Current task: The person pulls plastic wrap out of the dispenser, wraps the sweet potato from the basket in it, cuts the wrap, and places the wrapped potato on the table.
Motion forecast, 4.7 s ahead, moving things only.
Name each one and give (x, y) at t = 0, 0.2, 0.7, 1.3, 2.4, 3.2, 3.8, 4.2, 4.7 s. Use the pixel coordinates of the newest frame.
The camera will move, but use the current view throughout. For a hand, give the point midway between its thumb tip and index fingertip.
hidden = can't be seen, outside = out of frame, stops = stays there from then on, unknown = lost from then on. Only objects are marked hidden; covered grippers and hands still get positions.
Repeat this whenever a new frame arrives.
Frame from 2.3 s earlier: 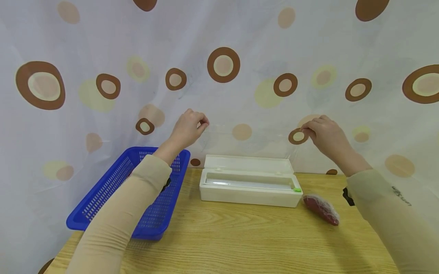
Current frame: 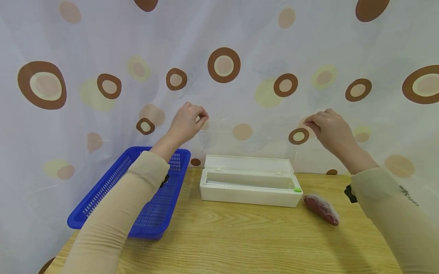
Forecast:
clear plastic wrap sheet: (253, 146) (254, 146) (254, 148) (254, 155) (253, 180) (251, 208) (250, 221) (250, 223) (249, 225)
left hand: (213, 120) (213, 119) (210, 122) (205, 133) (197, 175) (195, 220) (200, 241) (202, 247) (203, 252)
right hand: (308, 126) (308, 125) (311, 128) (315, 140) (318, 181) (318, 230) (311, 245) (306, 249) (302, 252)

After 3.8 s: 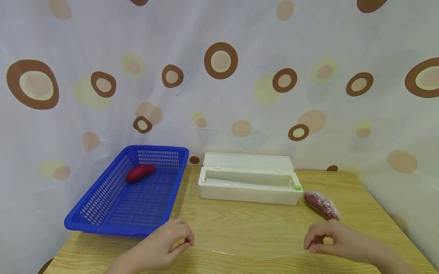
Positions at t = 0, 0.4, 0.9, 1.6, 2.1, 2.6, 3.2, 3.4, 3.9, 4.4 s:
clear plastic wrap sheet: (248, 220) (249, 222) (248, 224) (248, 227) stops
left hand: (198, 241) (201, 246) (202, 252) (203, 253) (200, 210) (188, 169) (174, 151) (170, 152) (161, 159) (156, 168)
right hand: (311, 245) (306, 248) (301, 250) (299, 255) stops

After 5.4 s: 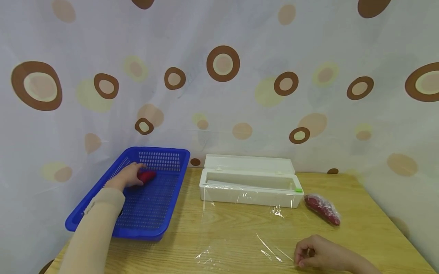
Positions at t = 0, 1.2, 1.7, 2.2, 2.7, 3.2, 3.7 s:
red sweet potato: (143, 177) (152, 186) (155, 180) (156, 171) (160, 161) (170, 153) (180, 152)
left hand: (153, 174) (161, 184) (164, 178) (164, 170) (168, 160) (177, 153) (187, 153)

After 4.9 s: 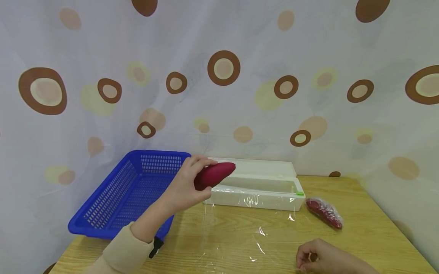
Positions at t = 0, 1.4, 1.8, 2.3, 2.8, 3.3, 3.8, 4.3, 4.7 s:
clear plastic wrap sheet: (248, 235) (250, 238) (251, 244) (260, 224) (259, 224) (259, 222) (251, 241) stops
red sweet potato: (214, 175) (247, 217) (252, 230) (255, 237) (255, 239) (253, 235) (252, 230) stops
left hand: (219, 175) (251, 215) (255, 226) (258, 233) (259, 234) (257, 230) (248, 228) (234, 235) (220, 247)

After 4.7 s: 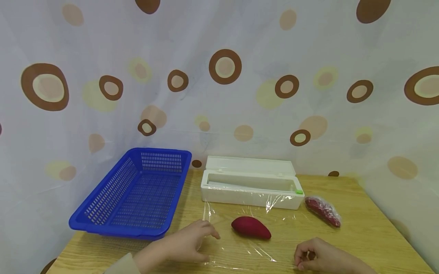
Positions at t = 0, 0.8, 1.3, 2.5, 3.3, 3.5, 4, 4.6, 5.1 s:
clear plastic wrap sheet: (250, 237) (250, 237) (250, 237) (251, 218) (251, 216) (251, 215) (250, 215) (250, 213) (254, 213)
left hand: (220, 244) (209, 257) (209, 256) (213, 220) (215, 207) (215, 205) (214, 204) (224, 200) (255, 220)
right hand: (300, 261) (299, 260) (299, 260) (300, 231) (297, 217) (295, 214) (291, 210) stops

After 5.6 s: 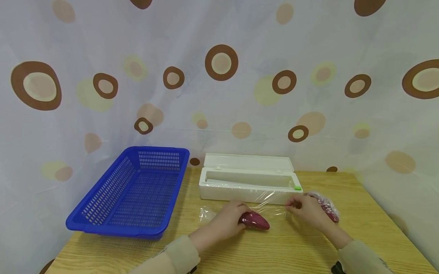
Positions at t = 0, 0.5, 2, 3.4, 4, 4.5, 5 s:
clear plastic wrap sheet: (252, 209) (253, 209) (250, 206) (250, 200) stops
red sweet potato: (252, 220) (252, 219) (250, 213) (249, 203) stops
left hand: (252, 215) (252, 215) (248, 208) (247, 200) stops
right hand: (288, 205) (291, 200) (256, 212) (258, 202) (259, 202) (268, 195) (288, 184)

